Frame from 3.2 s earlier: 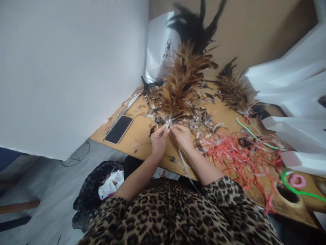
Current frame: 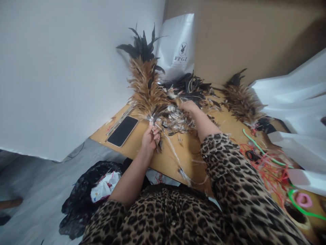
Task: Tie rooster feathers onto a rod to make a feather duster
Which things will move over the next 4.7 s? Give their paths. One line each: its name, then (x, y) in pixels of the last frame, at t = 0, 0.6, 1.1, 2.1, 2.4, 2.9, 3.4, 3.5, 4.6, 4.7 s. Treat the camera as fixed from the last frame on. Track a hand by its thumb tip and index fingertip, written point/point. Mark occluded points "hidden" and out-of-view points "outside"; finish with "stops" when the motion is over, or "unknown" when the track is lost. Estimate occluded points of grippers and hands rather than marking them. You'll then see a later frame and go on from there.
brown and black feather duster: (146, 80) (156, 81) (161, 81) (171, 80) (176, 80) (186, 81) (221, 105) (224, 109) (195, 53) (202, 58)
white binding string: (173, 150) (174, 152) (173, 154) (174, 153) (176, 155) (192, 161) (200, 153) (204, 154) (201, 132) (200, 135)
small feather tuft: hidden (175, 102) (159, 118) (163, 120) (164, 121) hidden hidden hidden hidden hidden
left hand: (152, 123)/(155, 123) (157, 123)/(158, 124) (159, 123)/(161, 127) (163, 125)/(165, 127) (165, 127)/(165, 130) (169, 129)/(167, 134) (176, 136)/(178, 135) (177, 137)/(179, 135) (151, 126)/(147, 130) (161, 126)/(157, 130)

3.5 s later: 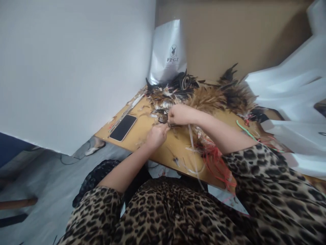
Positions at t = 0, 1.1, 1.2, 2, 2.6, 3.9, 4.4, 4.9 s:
brown and black feather duster: (206, 99) (171, 54) (177, 57) (192, 67) (195, 75) (164, 81) (143, 78) (140, 82)
white binding string: (192, 140) (192, 123) (191, 125) (186, 152) (189, 156) (189, 154) (171, 144) (167, 141)
left hand: (169, 128)/(171, 126) (142, 116)/(140, 121) (151, 115)/(149, 120) (173, 120)/(169, 122) (170, 123)/(168, 118) (165, 120)/(164, 122) (151, 118)/(151, 119) (151, 118)/(150, 119)
right hand: (171, 121)/(171, 123) (212, 121)/(211, 122) unknown

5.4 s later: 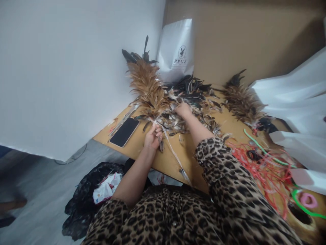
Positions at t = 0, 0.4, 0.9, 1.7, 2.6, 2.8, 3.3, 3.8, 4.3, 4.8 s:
brown and black feather duster: (147, 84) (147, 84) (155, 81) (157, 82) (162, 79) (163, 79) (164, 82) (168, 78) (172, 74) (168, 77)
white binding string: (172, 151) (174, 152) (178, 160) (177, 158) (179, 158) (177, 157) (177, 157) (177, 158) (178, 158) (177, 154)
small feather tuft: hidden (181, 102) (164, 117) (162, 118) (164, 118) stops
left hand: (156, 125)/(156, 125) (158, 124)/(157, 124) (162, 124)/(162, 124) (163, 125)/(162, 126) (165, 125)/(164, 126) (165, 125)/(165, 126) (165, 125)/(164, 127) (166, 125)/(165, 127) (168, 127)/(168, 126) (166, 126)/(165, 125)

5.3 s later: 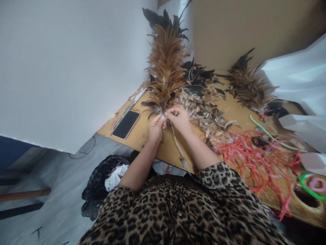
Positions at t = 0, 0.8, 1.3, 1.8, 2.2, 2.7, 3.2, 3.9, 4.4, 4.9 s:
brown and black feather duster: (167, 61) (164, 62) (161, 66) (179, 53) (178, 54) (199, 69) (198, 63) (201, 47) (199, 49) (176, 51)
white binding string: (177, 144) (178, 147) (177, 144) (183, 146) (185, 148) (193, 159) (192, 162) (190, 156) (190, 155) (190, 141)
left hand: (166, 117)/(166, 115) (165, 116)/(166, 116) (164, 116)/(164, 117) (170, 120)/(171, 116) (168, 117)/(168, 115) (171, 121)/(172, 116) (171, 117)/(172, 112) (182, 118)/(179, 112) (176, 116)/(177, 116) (169, 111)/(169, 116)
right hand: (167, 113)/(167, 114) (167, 115)/(167, 117) (164, 118)/(169, 117) (167, 114)/(173, 117) (168, 118)/(170, 123) (172, 122)/(171, 127) (173, 118)/(168, 118) (181, 113)/(178, 119) (178, 113)/(177, 120) (189, 112)/(189, 112)

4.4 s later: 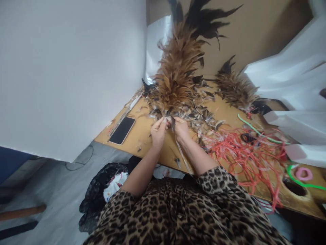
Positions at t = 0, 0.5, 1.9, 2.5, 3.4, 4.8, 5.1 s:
brown and black feather duster: (179, 61) (161, 63) (165, 69) (166, 69) (138, 70) (135, 72) (141, 70)
white binding string: (182, 154) (181, 141) (175, 142) (175, 143) (168, 142) stops
small feather tuft: hidden hidden hidden hidden (174, 98) (169, 101) (159, 112)
left hand: (167, 119)/(168, 119) (160, 115)/(161, 120) (163, 116)/(164, 119) (164, 117)/(165, 119) (152, 115)/(155, 120) (151, 115)/(154, 117) (153, 116)/(156, 117)
right hand: (168, 116)/(169, 122) (178, 114)/(179, 114) (165, 112)/(167, 115) (162, 114)/(163, 117) (175, 102)/(175, 105) (168, 106)/(174, 106) (161, 115)/(164, 117)

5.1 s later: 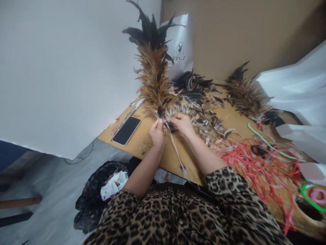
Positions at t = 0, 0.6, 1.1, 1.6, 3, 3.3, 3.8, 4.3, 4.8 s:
brown and black feather duster: (154, 69) (161, 71) (165, 70) (169, 70) (179, 69) (170, 75) (179, 65) (169, 72) (178, 67)
white binding string: (175, 150) (176, 151) (176, 151) (176, 150) (179, 150) (179, 149) (181, 155) (180, 150) (181, 152)
left hand: (162, 119)/(164, 120) (164, 120)/(165, 119) (165, 120)/(167, 120) (166, 121)/(168, 120) (171, 123)/(170, 122) (169, 121)/(170, 124) (171, 123)/(172, 122) (171, 122)/(171, 124) (173, 122)/(175, 122)
right hand: (170, 119)/(172, 121) (166, 122)/(170, 126) (168, 123)/(169, 123) (169, 120)/(171, 122) (171, 122)/(171, 123) (198, 112)/(199, 107) (165, 121)/(165, 121) (191, 118)/(190, 118) (172, 118)/(173, 119)

